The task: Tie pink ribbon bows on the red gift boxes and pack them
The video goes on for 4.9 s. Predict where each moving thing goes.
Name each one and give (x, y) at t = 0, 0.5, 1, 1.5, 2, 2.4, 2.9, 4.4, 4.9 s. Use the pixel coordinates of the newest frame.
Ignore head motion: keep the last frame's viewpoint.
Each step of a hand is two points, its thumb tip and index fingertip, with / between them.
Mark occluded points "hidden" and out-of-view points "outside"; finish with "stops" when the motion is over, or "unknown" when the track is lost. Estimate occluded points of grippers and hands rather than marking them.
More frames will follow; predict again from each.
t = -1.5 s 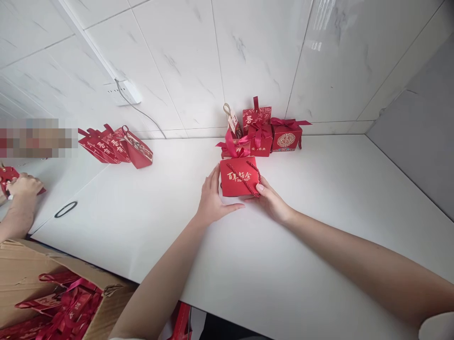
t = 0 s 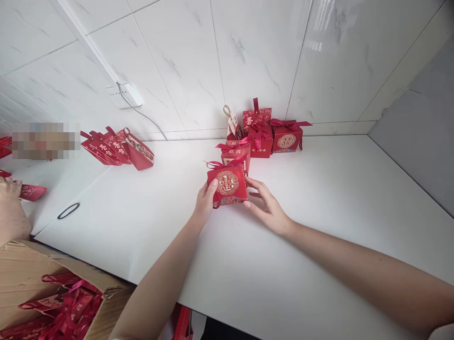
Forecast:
red gift box with gold emblem, pink bow and cord handles: (228, 184) (234, 190) (236, 194) (239, 196) (245, 186) (243, 185) (243, 184) (235, 187) (230, 175)
left hand: (219, 181)/(224, 176) (221, 185)/(223, 177) (227, 194)/(225, 174) (230, 197)/(227, 175) (242, 209)/(234, 178) (234, 200)/(222, 173) (237, 204)/(224, 173) unknown
right hand: (246, 202)/(247, 176) (250, 193)/(245, 178) (250, 197)/(252, 187) (254, 195)/(255, 194) (252, 191)/(256, 171) (253, 200)/(251, 178) (253, 200)/(251, 178) (251, 199)/(246, 175) (272, 176)/(246, 176)

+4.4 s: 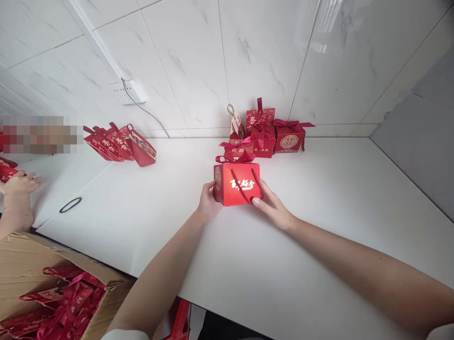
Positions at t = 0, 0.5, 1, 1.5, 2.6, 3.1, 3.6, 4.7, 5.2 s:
red gift box with gold emblem, pink bow and cord handles: (238, 184) (233, 173) (238, 175) (248, 182) (251, 179) (237, 187) (242, 193) (236, 191) (237, 190)
right hand: (253, 196)/(249, 173) (274, 175)/(248, 175) (270, 179)/(254, 176) (265, 183)/(255, 170) (269, 181)/(267, 174) (260, 178)/(259, 187) (267, 173)/(271, 184) (242, 154)/(236, 160) (252, 189)/(253, 190)

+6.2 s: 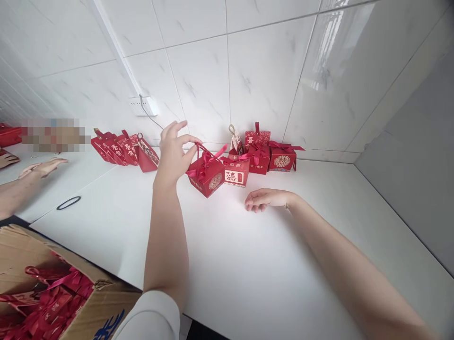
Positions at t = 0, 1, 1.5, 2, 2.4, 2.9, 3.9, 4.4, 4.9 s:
red gift box with gold emblem, pink bow and cord handles: (206, 175) (184, 180) (209, 189) (233, 202) (224, 190) (221, 191) hidden hidden outside
left hand: (193, 149)/(201, 147) (180, 152)/(185, 150) (192, 165)/(194, 164) (228, 223)/(221, 182) (211, 185)/(225, 191) (205, 183)/(224, 191) unknown
right hand: (249, 203)/(249, 206) (249, 196)/(249, 197) (249, 196)/(249, 197) (250, 197)/(249, 197) (249, 196)/(250, 197) (250, 196)/(250, 197) (257, 198)/(255, 197) (259, 199)/(256, 199) (260, 199)/(258, 200)

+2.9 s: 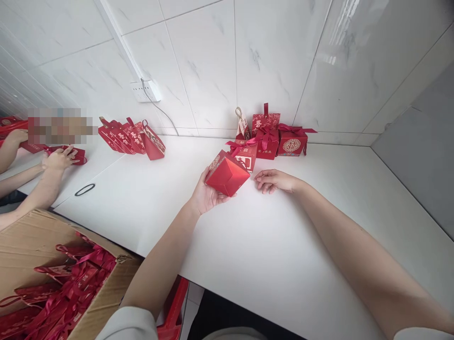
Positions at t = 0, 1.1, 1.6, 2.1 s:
red gift box with gold emblem, pink bow and cord handles: (227, 175) hidden hidden (46, 326)
right hand: (256, 180)/(256, 181) (263, 182)/(261, 182) stops

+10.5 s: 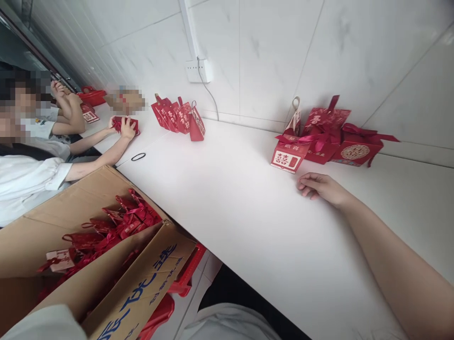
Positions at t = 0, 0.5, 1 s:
right hand: (299, 180)/(300, 183) (296, 178)/(299, 180) (306, 164)/(305, 157)

